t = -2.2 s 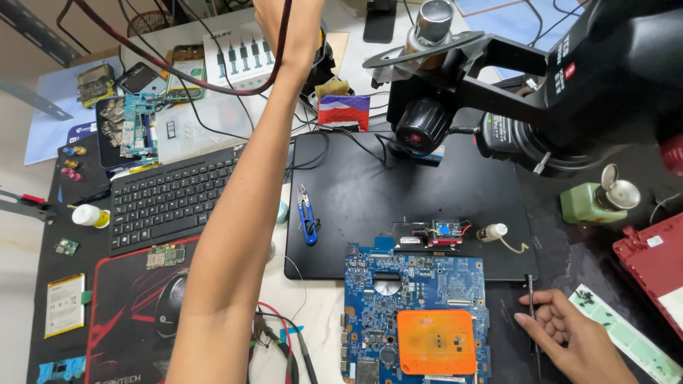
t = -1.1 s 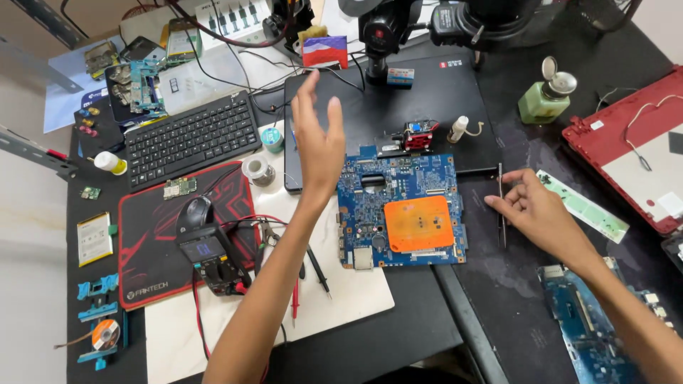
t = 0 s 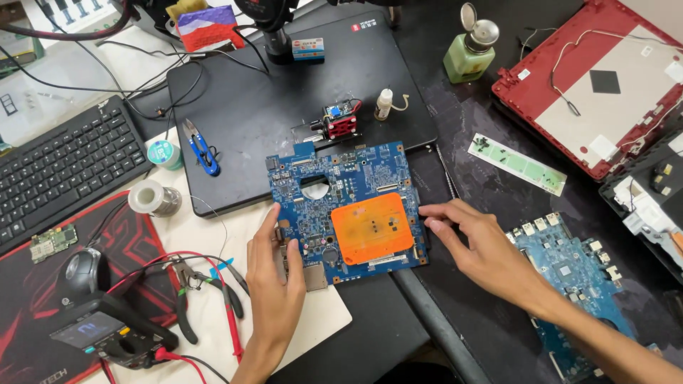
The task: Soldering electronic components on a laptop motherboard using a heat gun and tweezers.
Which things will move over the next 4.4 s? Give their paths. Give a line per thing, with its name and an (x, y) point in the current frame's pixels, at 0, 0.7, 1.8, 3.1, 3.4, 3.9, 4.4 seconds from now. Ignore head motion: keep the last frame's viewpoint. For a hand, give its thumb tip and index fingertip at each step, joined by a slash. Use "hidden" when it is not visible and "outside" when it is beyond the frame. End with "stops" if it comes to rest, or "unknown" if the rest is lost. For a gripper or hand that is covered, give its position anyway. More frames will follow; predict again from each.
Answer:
small flux bottle with white cap: (383, 105) (383, 105) (376, 170) (371, 172) stops
left hand: (293, 244)/(275, 208) (301, 246)/(275, 210) (311, 248)/(280, 209) stops
right hand: (429, 225)/(422, 211) (402, 139)/(407, 99) (385, 181)/(380, 160) (381, 186)/(378, 165) stops

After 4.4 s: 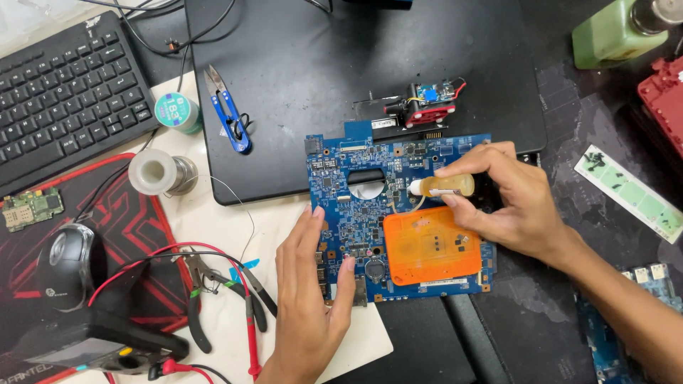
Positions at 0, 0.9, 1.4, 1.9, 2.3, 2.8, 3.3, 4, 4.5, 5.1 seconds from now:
metal tweezers: (563, 247) (563, 247) (563, 247) (563, 247) (561, 224) (605, 237) (577, 188) (540, 180) (543, 178) (587, 185)
small flux bottle with white cap: (444, 187) (489, 145) (513, 99) (527, 92) stops
left hand: (348, 264)/(316, 213) (347, 262)/(315, 214) (340, 264)/(309, 217) (344, 269)/(319, 226) (353, 272)/(333, 229) (353, 273)/(336, 229) (299, 26)/outside outside outside unknown
right hand: (450, 200)/(452, 174) (483, 167)/(507, 127) (496, 114)/(516, 87) (530, 224)/(562, 187) (541, 230)/(539, 198) (568, 223)/(551, 203) (544, 171)/(541, 157) (527, 190)/(528, 175) (531, 187)/(532, 173) (552, 175)/(549, 162)

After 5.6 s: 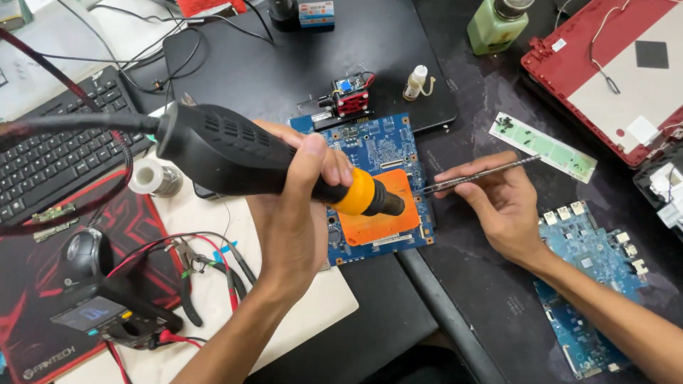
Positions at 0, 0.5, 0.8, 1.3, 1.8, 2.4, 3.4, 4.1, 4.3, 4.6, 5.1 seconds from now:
black and orange hot air gun: (261, 162) (254, 158) (246, 156) (242, 155) (253, 154) (219, 147) (147, 131) (162, 124) (165, 122) (171, 123) (173, 123)
metal tweezers: (478, 175) (465, 186) (463, 189) (462, 191) (463, 191) (458, 169) (431, 155) (416, 146) (421, 138) (406, 151) (397, 152)
left hand: (313, 143)/(298, 143) (306, 142)/(295, 146) (300, 141)/(290, 146) (297, 140)/(287, 148) (312, 143)/(299, 147) (276, 130)/(267, 138) (194, 110)/(191, 115) (217, 103)/(207, 113) (219, 101)/(211, 111) (226, 99)/(218, 111) (224, 107)/(213, 113)
right hand: (461, 188)/(467, 170) (449, 199)/(452, 182) (447, 200)/(449, 183) (446, 201)/(448, 186) (447, 201)/(451, 185) (460, 178)/(459, 166) (438, 157)/(431, 152) (421, 147)/(416, 142) (410, 151)/(416, 135) (388, 164)/(393, 149) (381, 166)/(387, 150)

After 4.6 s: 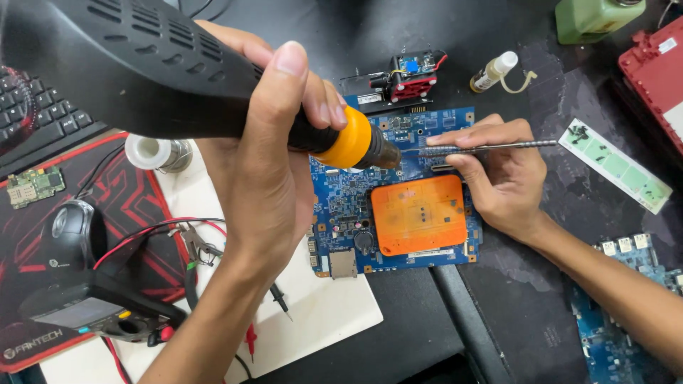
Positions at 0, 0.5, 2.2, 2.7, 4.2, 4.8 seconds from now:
black and orange hot air gun: (197, 87) (198, 86) (201, 87) (202, 88) (183, 87) (172, 86)
metal tweezers: (486, 147) (472, 145) (470, 145) (520, 132) (410, 57) (432, 53)
left hand: (290, 59)/(269, 74) (280, 69)/(259, 75) (283, 72)/(262, 77) (283, 68)/(263, 80) (270, 73)/(252, 74) (259, 68)/(246, 71)
right hand: (454, 157)/(470, 141) (443, 157)/(459, 140) (442, 158)/(456, 140) (484, 143)/(498, 125) (415, 90)/(419, 50) (432, 95)/(436, 50)

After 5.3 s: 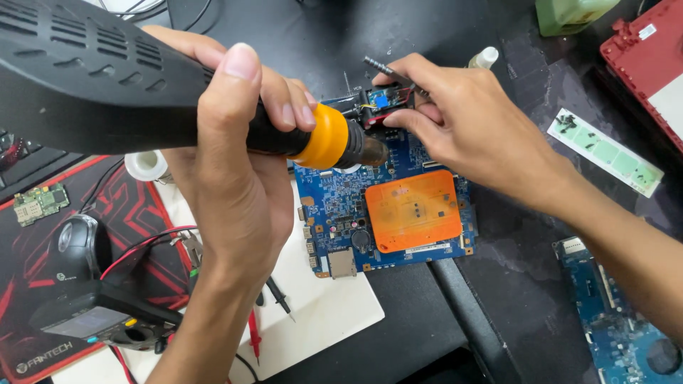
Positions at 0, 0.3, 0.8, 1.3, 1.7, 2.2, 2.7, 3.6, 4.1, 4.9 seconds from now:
black and orange hot air gun: (160, 96) (166, 95) (169, 95) (179, 95) (170, 94) (167, 88) (165, 83) (150, 79) (159, 78) (182, 84)
metal tweezers: (399, 78) (409, 85) (451, 66) (470, 98) (396, 87) (420, 40) (401, 58) (324, 52) (322, 49) (378, 52)
small red and black fan module with blue circuit: (384, 107) (385, 110) (381, 108) (381, 108) (377, 107) (381, 59) (372, 84) (374, 94) (376, 91) (373, 83)
left hand: (241, 74)/(227, 77) (248, 72)/(236, 75) (254, 75)/(238, 79) (257, 72)/(243, 82) (245, 78)/(229, 77) (241, 72)/(227, 73) (240, 67)/(226, 69) (227, 58)/(215, 67) (243, 64)/(228, 71) (260, 70)/(244, 77)
right hand: (387, 119)/(386, 78) (390, 126)/(382, 75) (421, 90)/(421, 63) (455, 116)/(439, 97) (389, 119)/(379, 76) (391, 72)/(395, 27) (380, 97)/(376, 53) (345, 97)/(345, 77) (342, 94)/(345, 72) (379, 98)/(394, 54)

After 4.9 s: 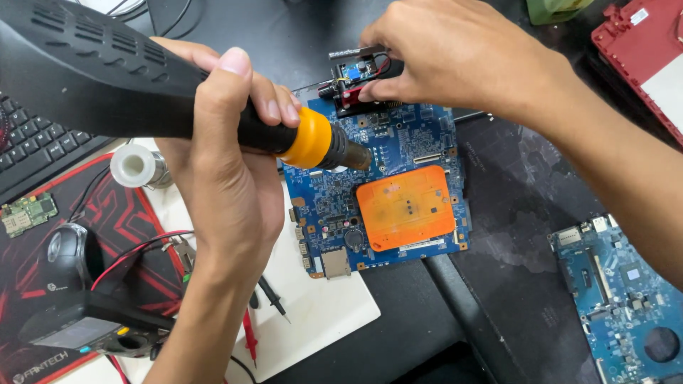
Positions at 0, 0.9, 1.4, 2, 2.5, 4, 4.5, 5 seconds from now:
black and orange hot air gun: (160, 94) (172, 99) (176, 102) (178, 102) (181, 102) (180, 99) (179, 99) (188, 100)
metal tweezers: (363, 51) (439, 43) (481, 126) (453, 135) (451, 136) (451, 138) (497, 142) (529, 200)
left hand: (238, 77)/(224, 83) (240, 83)/(226, 89) (243, 87)/(230, 91) (244, 86)/(231, 93) (246, 88)/(232, 93) (244, 85)/(232, 90) (244, 90)/(231, 93) (256, 93)/(245, 98)
right hand: (366, 97)/(379, 52) (451, 73)/(441, 38) (458, 138)/(475, 125) (437, 147)/(450, 130) (435, 148)/(446, 132) (435, 148)/(447, 133) (481, 149)/(499, 130) (512, 207)/(536, 187)

